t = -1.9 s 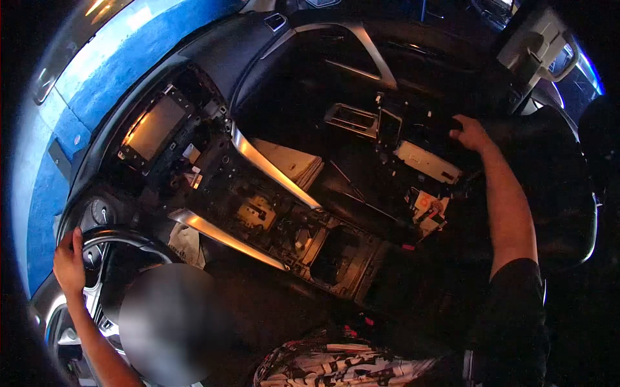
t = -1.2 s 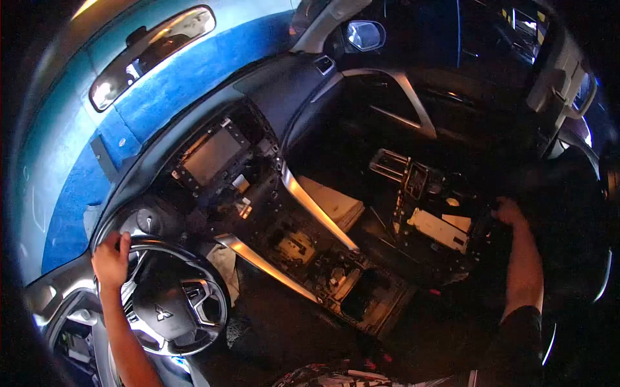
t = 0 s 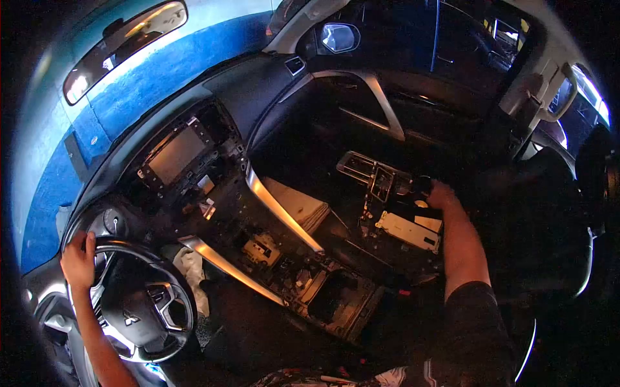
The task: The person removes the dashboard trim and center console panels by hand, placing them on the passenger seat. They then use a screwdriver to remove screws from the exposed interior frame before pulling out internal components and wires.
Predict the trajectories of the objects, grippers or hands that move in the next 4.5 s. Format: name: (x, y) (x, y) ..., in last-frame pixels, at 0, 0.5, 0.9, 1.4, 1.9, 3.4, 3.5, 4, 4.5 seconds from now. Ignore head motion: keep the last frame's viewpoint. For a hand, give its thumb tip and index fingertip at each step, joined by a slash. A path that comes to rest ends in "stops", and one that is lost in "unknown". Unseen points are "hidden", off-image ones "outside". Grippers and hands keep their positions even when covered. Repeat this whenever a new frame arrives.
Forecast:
black and silver dashboard trim panel: (407, 213) (406, 210) (460, 234) (460, 234) (453, 236) (462, 225) stops
left hand: (89, 232)/(85, 244) (87, 232)/(83, 234) (86, 232)/(84, 236) (88, 232)/(85, 240) (90, 233)/(85, 245) (88, 232)/(85, 231) (89, 233)/(84, 232) (88, 233)/(84, 235) (86, 232)/(82, 238)
right hand: (425, 197)/(434, 182) (436, 197)/(430, 182) (501, 206)/(489, 197) (486, 202)/(485, 192) (462, 214)/(468, 205) (472, 193)/(478, 176) (472, 199)/(481, 178) (458, 187)/(470, 161) (406, 255)/(410, 243)

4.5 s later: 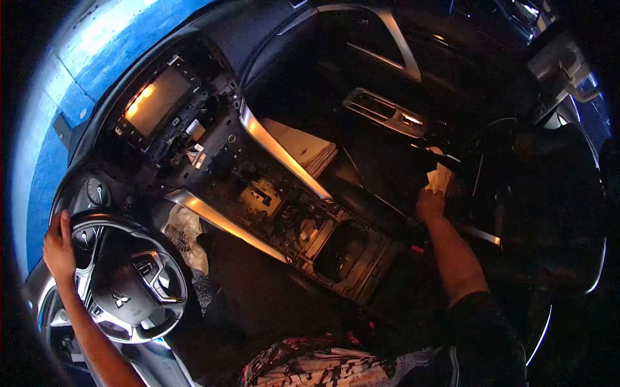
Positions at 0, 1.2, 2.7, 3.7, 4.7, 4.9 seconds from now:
long screwdriver with black and teal handle: (360, 176) (360, 176) (360, 176) (373, 190) (225, 259) (225, 241)
left hand: (61, 214)/(61, 221) (63, 213)/(62, 220) (204, 333)/(199, 329) (203, 334)/(198, 330) (191, 215)/(197, 210) (180, 197)/(176, 195)
right hand: (419, 207)/(424, 194) (366, 167)/(372, 151) (383, 200)/(385, 196) (390, 199)/(386, 185) (272, 278)/(259, 251) (269, 276)/(261, 237)

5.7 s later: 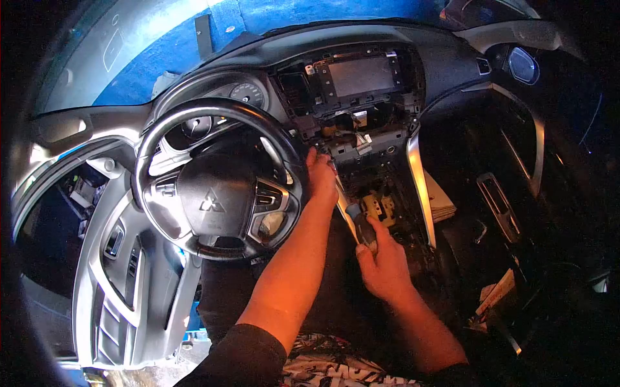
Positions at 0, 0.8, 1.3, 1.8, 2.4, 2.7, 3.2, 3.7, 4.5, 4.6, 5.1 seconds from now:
long screwdriver with black and teal handle: (353, 209) (352, 209) (348, 203) (351, 210) (352, 205) (353, 202) (364, 200) (376, 202) (454, 169) stops
left hand: (327, 155)/(313, 146) (327, 156)/(315, 145) (319, 150)/(314, 145) (315, 151)/(325, 157) (319, 150)/(326, 155) (323, 148)/(325, 155) (316, 141)/(310, 155) (315, 143)/(312, 152) (422, 134)/(423, 132) (425, 133)/(423, 129) (428, 132)/(417, 124)
right hand: (362, 248)/(372, 221) (357, 246)/(370, 223) (352, 239)/(363, 215) (355, 239)/(379, 209) (351, 243)/(370, 213) (361, 236)/(377, 207) (370, 229)/(380, 209) (385, 235)/(387, 223) (474, 190)/(483, 180) (472, 189)/(480, 178) (469, 190)/(480, 181)

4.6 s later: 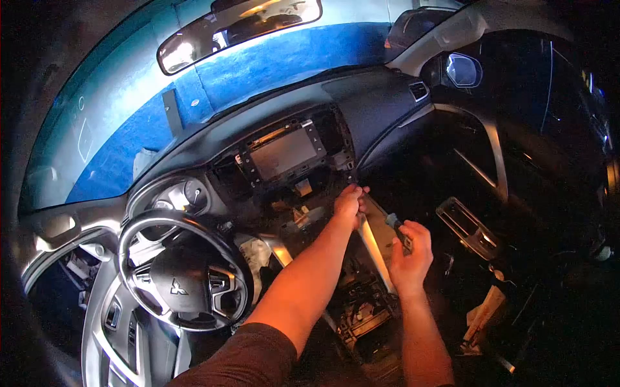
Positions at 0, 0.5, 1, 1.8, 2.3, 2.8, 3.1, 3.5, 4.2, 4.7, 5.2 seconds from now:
long screwdriver with black and teal handle: (390, 219) (393, 219) (394, 219) (397, 218) (398, 215) (398, 218) (399, 220) (401, 218) (399, 224) (403, 224) (411, 263)
left hand: (359, 189)/(358, 184) (362, 186)/(353, 180) (361, 186)/(354, 179) (377, 187)/(380, 201) (375, 189)/(379, 195) (374, 189)/(378, 197) (373, 191)/(379, 198) (358, 188)/(355, 181) (348, 181)/(350, 178) (355, 173)/(352, 172) (335, 192)/(337, 198)
right hand: (400, 240)/(405, 227) (403, 239)/(411, 227) (407, 235)/(415, 226) (403, 240)/(412, 220) (417, 229)/(420, 220) (418, 231)/(425, 222) (416, 233)/(426, 225) (416, 232)/(420, 227) (412, 235)/(415, 229) (412, 239)/(414, 231) (419, 285)/(422, 269)

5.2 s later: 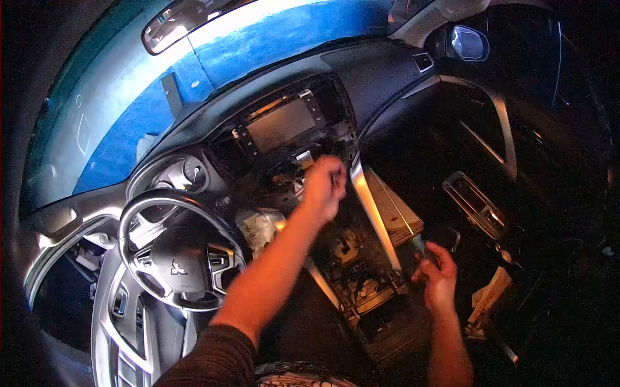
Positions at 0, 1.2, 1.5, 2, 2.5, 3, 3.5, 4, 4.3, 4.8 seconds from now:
long screwdriver with black and teal handle: (416, 238) (372, 247) (370, 251) (371, 246) (377, 247) (378, 249) (377, 254) (380, 244) (378, 242) (390, 253)
left hand: (335, 162)/(337, 168) (354, 214)/(356, 214) (355, 215)/(355, 216) (356, 212)/(358, 217) (355, 211)/(360, 217) (360, 211)/(363, 217) (362, 220)/(356, 220) (354, 205)/(339, 199) (351, 204)/(338, 196) (351, 198)/(344, 200)
right hand: (423, 262)/(427, 245) (380, 261)/(384, 250) (387, 255)/(382, 252) (376, 259)/(383, 244) (380, 259)/(392, 244) (390, 260)/(390, 254) (391, 262)/(389, 256) (390, 255)/(392, 246) (386, 256)/(389, 245) (401, 268)/(402, 257)

